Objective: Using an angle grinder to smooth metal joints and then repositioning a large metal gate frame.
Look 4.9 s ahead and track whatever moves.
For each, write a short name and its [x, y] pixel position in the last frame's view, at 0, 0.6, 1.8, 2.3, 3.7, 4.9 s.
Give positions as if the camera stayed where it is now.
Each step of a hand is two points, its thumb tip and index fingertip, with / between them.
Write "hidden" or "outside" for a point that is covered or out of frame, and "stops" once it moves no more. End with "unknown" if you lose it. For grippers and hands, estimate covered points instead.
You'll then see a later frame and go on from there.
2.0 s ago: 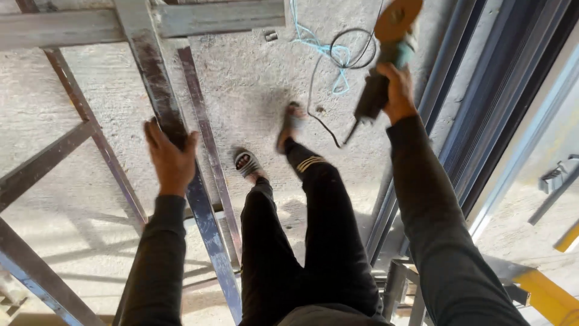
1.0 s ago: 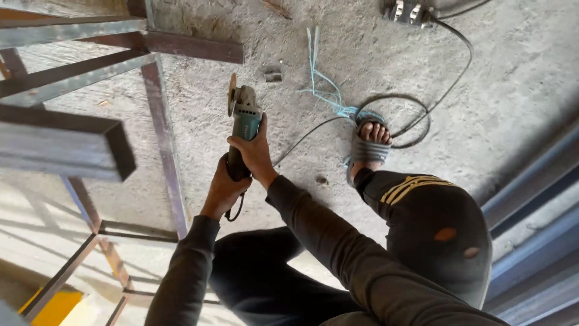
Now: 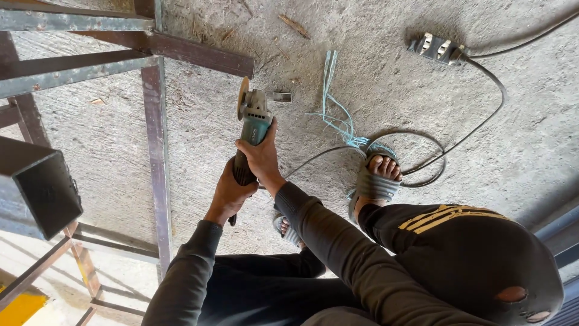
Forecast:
teal angle grinder with orange disc: [252, 132] [252, 130] [254, 121] [255, 120] [255, 116] [253, 114]
left hand: [265, 185]/[247, 157] [261, 183]/[247, 158] [265, 176]/[244, 150] [267, 174]/[246, 150] [266, 171]/[246, 149] [263, 170]/[246, 148]
right hand: [231, 140]/[274, 117] [234, 139]/[274, 115] [236, 129]/[277, 106] [237, 127]/[277, 104] [238, 122]/[277, 99] [237, 122]/[275, 95]

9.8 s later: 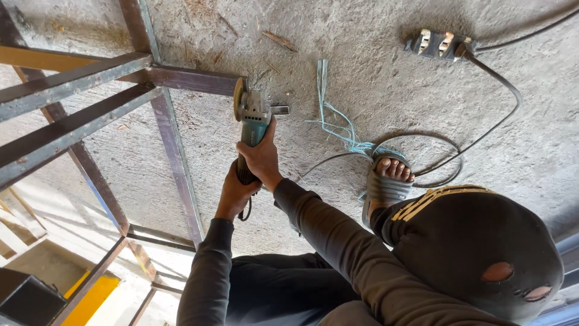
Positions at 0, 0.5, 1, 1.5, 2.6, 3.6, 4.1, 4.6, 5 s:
teal angle grinder with orange disc: [252, 132] [251, 122] [272, 170] outside hidden hidden hidden hidden hidden
left hand: [266, 183]/[251, 161] [266, 174]/[253, 153] [273, 230]/[257, 191] outside unknown
right hand: [233, 144]/[272, 113] [234, 135]/[273, 102] [247, 176]/[289, 152] outside unknown

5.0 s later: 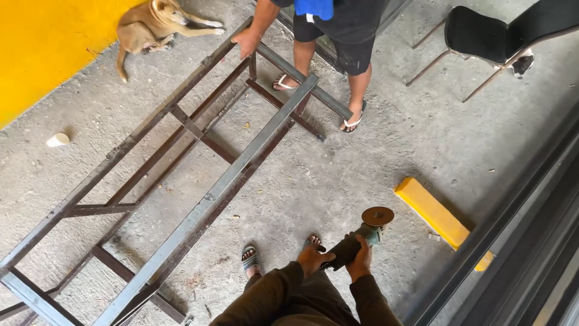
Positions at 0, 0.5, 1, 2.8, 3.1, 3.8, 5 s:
large welded metal gate frame: [136, 213] [136, 213] [136, 213] [136, 213] [136, 213] [136, 213] outside
left hand: [335, 255]/[326, 250] [341, 271]/[323, 268] [339, 284]/[323, 279] unknown
right hand: [356, 236]/[356, 233] [349, 244]/[350, 242] [355, 243]/[367, 244] [315, 281]/[317, 278] outside outside outside

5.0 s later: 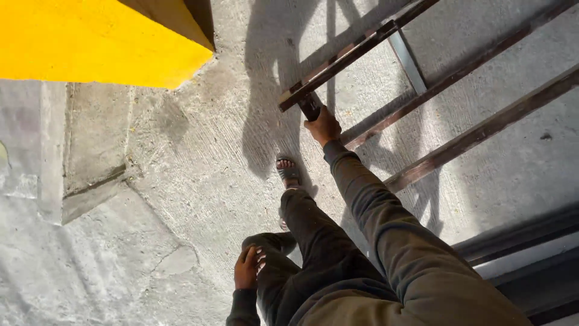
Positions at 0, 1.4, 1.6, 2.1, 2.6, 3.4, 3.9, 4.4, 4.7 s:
large welded metal gate frame: [443, 81] [496, 22] [512, 21] [522, 65] [564, 76] outside [469, 13] outside [503, 2]
left hand: [253, 248]/[256, 243] [294, 70]/[296, 80] [302, 68]/[305, 81] [321, 112]/[321, 121] [332, 138]/[331, 146] [309, 65]/[307, 67] [298, 112]/[295, 109] [281, 13]/[250, 14] [277, 18]/[260, 12]
right hand: [304, 122]/[316, 110] [339, 145]/[347, 144] [344, 164]/[351, 165] [369, 212]/[372, 206] [371, 217]/[371, 208] [343, 144]/[343, 139] [336, 171]/[333, 166] [347, 181]/[344, 181] [346, 138]/[339, 159]

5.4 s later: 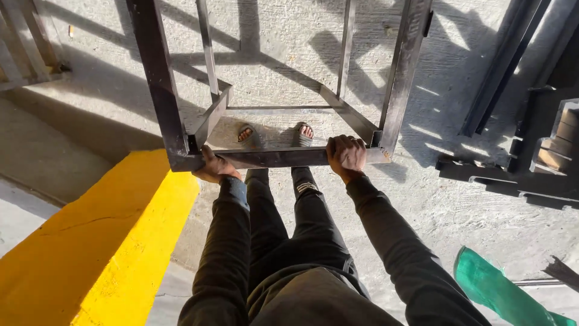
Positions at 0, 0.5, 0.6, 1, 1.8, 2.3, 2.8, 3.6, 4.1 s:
large welded metal gate frame: [280, 54] [275, 50] [272, 56] outside outside outside outside outside outside
left hand: [203, 144]/[198, 152] [208, 141]/[199, 150] [208, 144]/[199, 154] [202, 143]/[192, 159] [200, 143]/[191, 157] [199, 141]/[192, 157] [212, 153]/[202, 141] [221, 145]/[217, 135] [147, 141]/[146, 135]
right hand: [331, 139]/[333, 147] [329, 131]/[333, 140] [329, 136]/[333, 144] [329, 137]/[332, 148] [322, 138]/[327, 145] [323, 137]/[328, 145] [318, 146]/[323, 145] [320, 165]/[320, 147] [276, 157]/[276, 138]

